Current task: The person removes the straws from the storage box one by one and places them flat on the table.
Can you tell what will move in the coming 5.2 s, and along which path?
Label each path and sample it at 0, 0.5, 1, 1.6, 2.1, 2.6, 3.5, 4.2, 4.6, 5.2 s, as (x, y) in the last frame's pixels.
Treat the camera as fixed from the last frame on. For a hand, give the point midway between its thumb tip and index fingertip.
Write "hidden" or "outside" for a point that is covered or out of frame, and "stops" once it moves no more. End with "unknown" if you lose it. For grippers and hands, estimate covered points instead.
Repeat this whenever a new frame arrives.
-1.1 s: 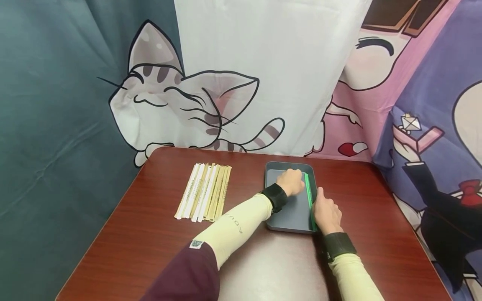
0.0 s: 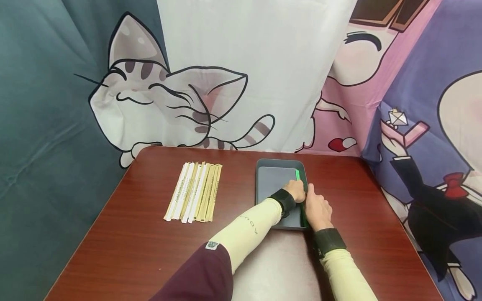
green wrapped straw: (300, 198) (298, 199) (297, 198) (279, 180) (249, 172) (223, 182) (216, 194) stops
left hand: (296, 194) (294, 196) (291, 196) (275, 178) (245, 170) (221, 183) (214, 194) (213, 192) (212, 190) (213, 173)

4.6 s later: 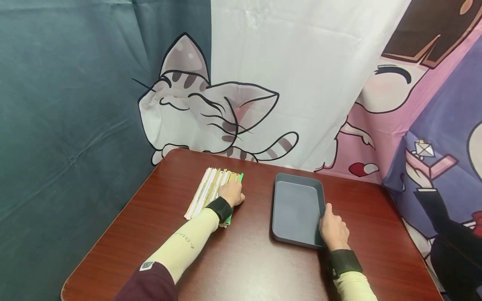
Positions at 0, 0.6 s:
left hand: (233, 195) (236, 178)

